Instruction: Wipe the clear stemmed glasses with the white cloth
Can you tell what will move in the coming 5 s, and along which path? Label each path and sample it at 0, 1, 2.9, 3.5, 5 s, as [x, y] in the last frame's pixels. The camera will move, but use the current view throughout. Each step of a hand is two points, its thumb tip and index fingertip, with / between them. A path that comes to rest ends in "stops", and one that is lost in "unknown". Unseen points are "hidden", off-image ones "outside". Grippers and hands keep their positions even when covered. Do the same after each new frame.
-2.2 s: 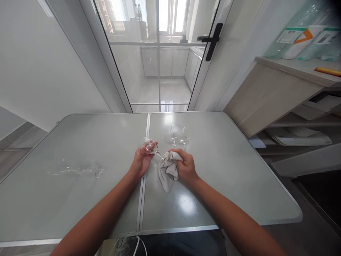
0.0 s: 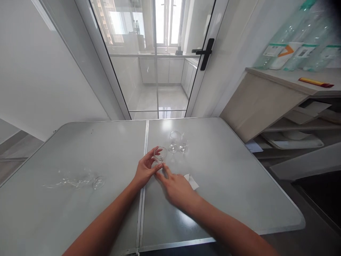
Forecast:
white cloth: [191, 182] [215, 185] [154, 197] [180, 198] [183, 186]
clear stemmed glass: [160, 156] [197, 144] [192, 146] stops
clear stemmed glass: [92, 181] [92, 181] [143, 178] [157, 171] [178, 182]
left hand: [161, 165]/[157, 147] [158, 160]/[161, 161] [152, 160]/[160, 170] [156, 170]/[167, 161] [172, 186]/[175, 172]
right hand: [170, 185]/[156, 169] [196, 167]/[194, 151] [147, 175]/[152, 178] [189, 186]/[190, 178] [189, 185]/[190, 179]

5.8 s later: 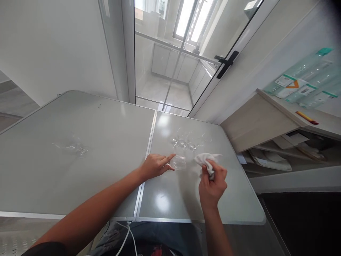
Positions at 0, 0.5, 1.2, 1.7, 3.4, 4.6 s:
white cloth: [207, 163] [182, 166] [181, 192] [188, 184] [172, 182] [174, 186]
clear stemmed glass: [176, 163] [177, 166] [176, 189] [182, 179] [169, 180] [170, 183]
left hand: [173, 168]/[175, 155] [170, 167]/[176, 158] [169, 200]/[178, 187] [176, 184]/[181, 171] [163, 189]/[171, 176] [162, 189]/[169, 175]
right hand: [202, 167]/[206, 161] [185, 173]/[186, 157] [180, 205]/[170, 198] [193, 176]/[187, 169] [168, 190]/[162, 185] [181, 184]/[176, 172]

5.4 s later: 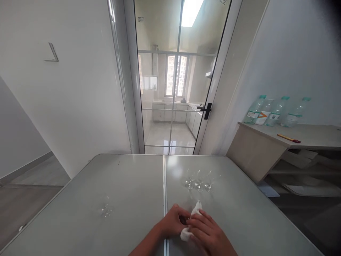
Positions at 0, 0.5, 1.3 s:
white cloth: [192, 220] [198, 213] [193, 204]
clear stemmed glass: [191, 229] [199, 228] [191, 215]
left hand: [197, 239]/[193, 232] [195, 236]/[190, 223] [196, 224]/[189, 218]
right hand: [194, 238]/[187, 236] [202, 211]/[198, 213] [191, 201]/[191, 208]

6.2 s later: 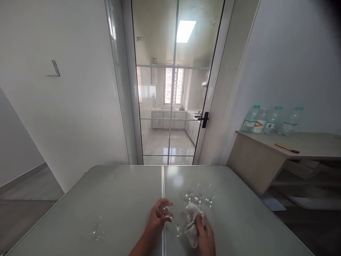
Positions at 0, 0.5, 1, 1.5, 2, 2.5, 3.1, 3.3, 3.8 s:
white cloth: [193, 222] [190, 227] [189, 229] [189, 231] outside outside outside outside hidden
clear stemmed glass: [170, 217] [174, 226] [178, 233] [178, 227] [177, 223] [179, 221] [210, 207] [210, 205] [211, 209]
left hand: [164, 220]/[169, 204] [182, 237]/[179, 221] [185, 247]/[182, 224] [185, 242]/[180, 220] [182, 232]/[177, 209] [185, 235]/[181, 210] [180, 222]/[178, 212] [180, 220]/[178, 214] [171, 209]/[167, 225]
right hand: [193, 215]/[189, 213] [183, 222]/[184, 223] unknown

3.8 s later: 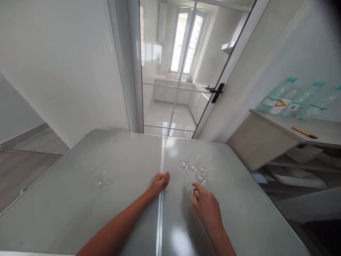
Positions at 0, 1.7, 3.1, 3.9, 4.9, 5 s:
white cloth: hidden [167, 187] [179, 168] stops
clear stemmed glass: [102, 182] [151, 177] [174, 169] stops
left hand: [169, 173]/[163, 183] [157, 162]/[167, 166] [170, 178]/[170, 168] [172, 180]/[171, 169] [174, 179]/[170, 167] [175, 179]/[170, 167]
right hand: [196, 192]/[191, 184] [159, 173]/[158, 176] [186, 174]/[181, 173] [180, 169]/[178, 162] [186, 164]/[183, 160] [185, 165]/[181, 161]

